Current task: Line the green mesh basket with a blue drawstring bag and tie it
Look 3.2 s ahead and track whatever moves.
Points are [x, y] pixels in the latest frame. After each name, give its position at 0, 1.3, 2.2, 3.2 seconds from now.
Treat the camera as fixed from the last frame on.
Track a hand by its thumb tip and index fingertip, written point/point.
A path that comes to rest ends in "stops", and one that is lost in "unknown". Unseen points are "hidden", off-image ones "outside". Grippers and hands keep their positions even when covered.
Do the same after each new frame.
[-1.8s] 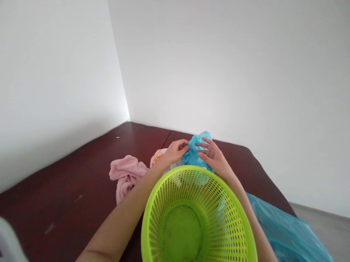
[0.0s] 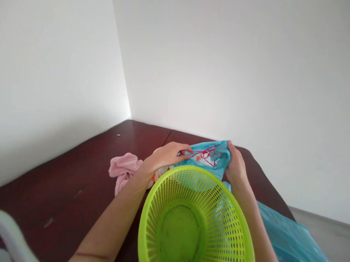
blue drawstring bag: [208, 158] [198, 159] [205, 154] [208, 154]
left hand: [193, 157]/[195, 154] [181, 133]/[184, 129] [164, 141]/[178, 129] [165, 143]/[171, 121]

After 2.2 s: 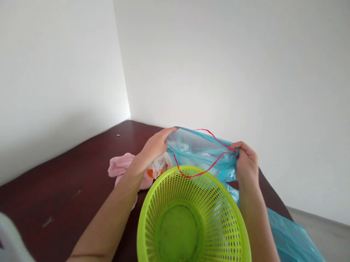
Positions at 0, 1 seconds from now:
left hand: [164, 141]/[177, 129] [164, 143]/[170, 122]
right hand: [235, 148]/[232, 149] [240, 159]/[227, 153]

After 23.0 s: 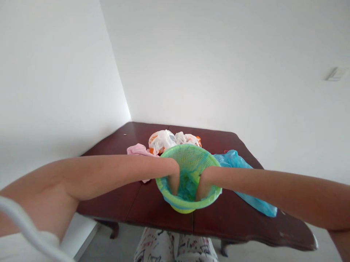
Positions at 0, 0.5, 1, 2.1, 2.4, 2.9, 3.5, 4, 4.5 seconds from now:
green mesh basket: [188, 192] [188, 192] [188, 192] [188, 192] [188, 192] [188, 192] [188, 192] [187, 182] [189, 177]
white and orange plastic bag: [162, 141] [162, 141] [162, 141] [166, 130] [182, 112] [191, 176] [184, 172] stops

